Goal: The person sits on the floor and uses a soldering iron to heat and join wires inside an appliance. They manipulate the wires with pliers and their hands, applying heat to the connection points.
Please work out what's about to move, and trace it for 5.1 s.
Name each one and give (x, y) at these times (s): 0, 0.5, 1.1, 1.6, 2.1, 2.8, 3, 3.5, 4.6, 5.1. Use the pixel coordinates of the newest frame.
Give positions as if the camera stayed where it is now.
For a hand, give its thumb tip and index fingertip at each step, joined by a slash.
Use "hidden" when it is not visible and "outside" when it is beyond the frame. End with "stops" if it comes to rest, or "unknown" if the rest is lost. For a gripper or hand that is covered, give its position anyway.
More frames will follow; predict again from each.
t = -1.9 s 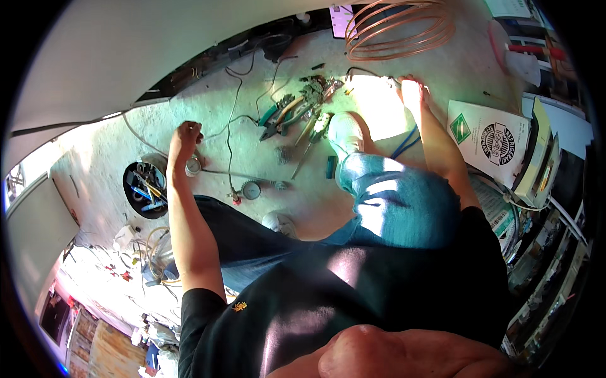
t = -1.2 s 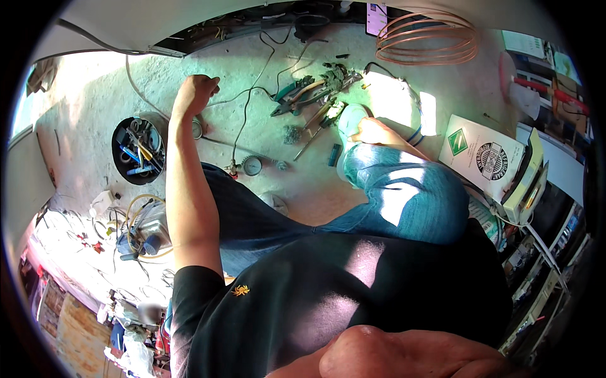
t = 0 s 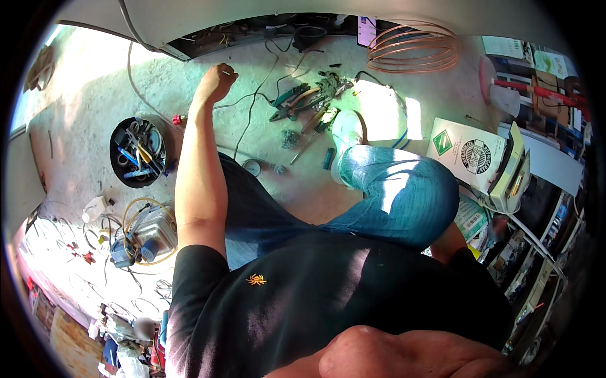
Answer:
crumpled dirty rag: (328, 87) (328, 87) (328, 87) (328, 87) (328, 87) (341, 78) (337, 92) (311, 95) stops
left hand: (234, 74)/(231, 73) (226, 68)/(225, 66) (271, 69)/(274, 57) (298, 146)/(300, 134) (298, 157)/(297, 151) (295, 135)/(289, 127) (299, 158)/(294, 147) (299, 178)/(295, 171) stops
right hand: (386, 162)/(384, 163) (391, 178)/(389, 178) (379, 177)/(375, 176) (385, 202)/(380, 202) (360, 133)/(356, 126) (358, 100)/(354, 88) (352, 109)/(348, 99) (336, 112)/(332, 97) (332, 129)/(325, 120) (329, 128)/(324, 122)

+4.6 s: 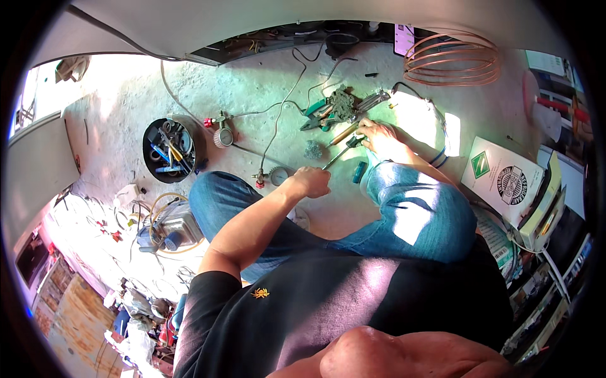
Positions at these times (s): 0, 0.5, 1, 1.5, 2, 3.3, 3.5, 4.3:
left hand: (325, 192)/(321, 183) (325, 189)/(320, 182) (326, 192)/(321, 185) (325, 190)/(321, 185) (323, 178)/(318, 171) (175, 135)/(174, 135) stops
right hand: (365, 142)/(357, 132) (362, 140)/(356, 134) (359, 145)/(356, 138) (358, 139)/(354, 133) (360, 133)/(358, 127) (378, 141)/(378, 141) (378, 139)/(379, 143) (374, 134)/(378, 140)

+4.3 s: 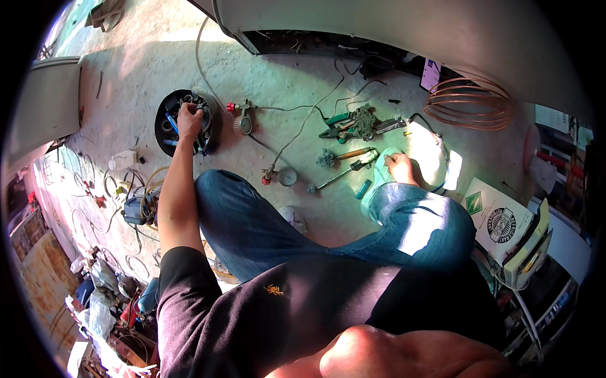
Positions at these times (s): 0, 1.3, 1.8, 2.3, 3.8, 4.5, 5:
small dark tube cutter: (194, 108) (296, 116) (301, 127) (305, 130) (314, 122) (320, 120) (326, 104)
left hand: (198, 109)/(194, 106) (300, 94)/(296, 116) (311, 105)/(298, 126) (318, 118)/(303, 133) (325, 125)/(308, 133) (331, 126)/(316, 126) (336, 115)/(326, 115)
right hand: (386, 157)/(387, 164) (389, 158)/(393, 165) (389, 158)/(393, 165) (389, 157)/(392, 165) (391, 156)/(395, 164) (387, 157)/(390, 163) (436, 255)/(393, 237)

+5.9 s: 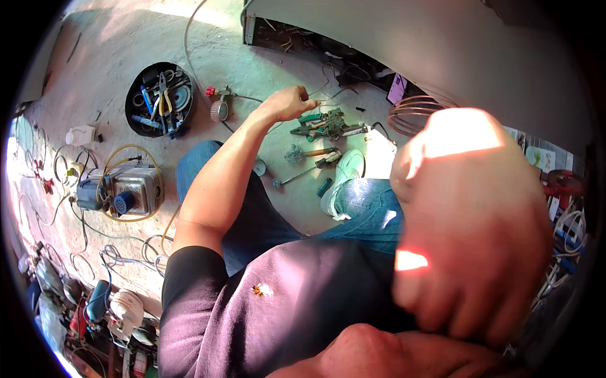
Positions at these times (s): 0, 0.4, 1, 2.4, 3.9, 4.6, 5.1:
small dark tube cutter: (303, 94) (284, 71) (257, 81) (265, 56) (269, 53) (268, 52) hidden
left hand: (313, 107)/(298, 107) (298, 75)/(284, 80) (260, 62)/(251, 71) (265, 42)/(266, 43) (268, 39)/(271, 37) (266, 44)/(269, 43) (270, 43)/(272, 43)
right hand: (502, 297)/(469, 310) (300, 67)/(292, 59) (261, 76)/(257, 77) (280, 57)/(279, 60) (289, 56)/(285, 57) (278, 44)/(276, 50) (275, 38)/(280, 42)

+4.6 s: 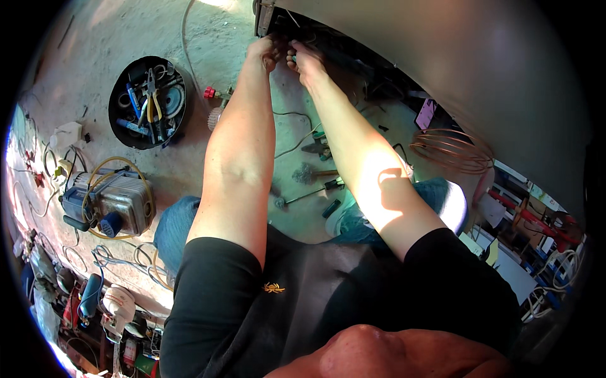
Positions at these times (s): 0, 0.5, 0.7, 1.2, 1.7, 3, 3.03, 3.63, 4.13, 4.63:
small dark tube cutter: (281, 44) hidden hidden hidden hidden (295, 51) (296, 51) (296, 44) (288, 43) (290, 42)
left hand: (280, 35)/(285, 35) (285, 33)/(287, 33) (286, 31)/(287, 30) (286, 28)/(289, 27) (288, 27)/(291, 25) (297, 47)/(297, 43) (298, 47)/(297, 43) (295, 41)/(290, 37) (287, 42)/(281, 37) (288, 42)/(284, 38)
right hand: (295, 39)/(292, 46) (292, 30)/(297, 34) (294, 31)/(297, 36) (294, 31)/(299, 34) (296, 35)/(300, 37) (302, 49)/(299, 46) (302, 49)/(300, 45) (300, 40)/(298, 42) (296, 36)/(296, 37) (300, 33)/(304, 32)

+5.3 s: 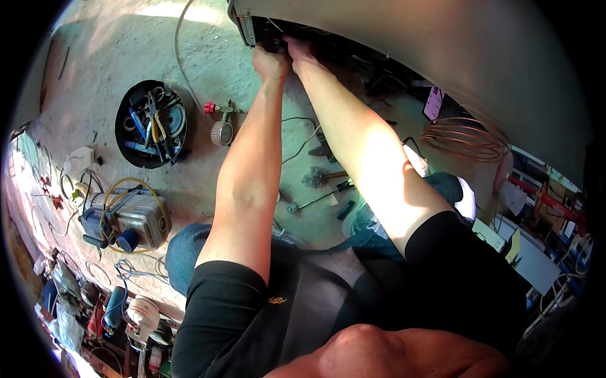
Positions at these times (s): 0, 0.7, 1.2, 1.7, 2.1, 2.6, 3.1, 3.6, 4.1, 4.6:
left hand: (287, 45)/(273, 42) (278, 46)/(275, 48) (277, 46)/(279, 47) (279, 48)/(273, 47) (279, 50)/(273, 47) (278, 52)/(268, 49) (277, 50)/(270, 47) (281, 50)/(269, 46) (286, 48)/(274, 46) (274, 47)/(270, 49)

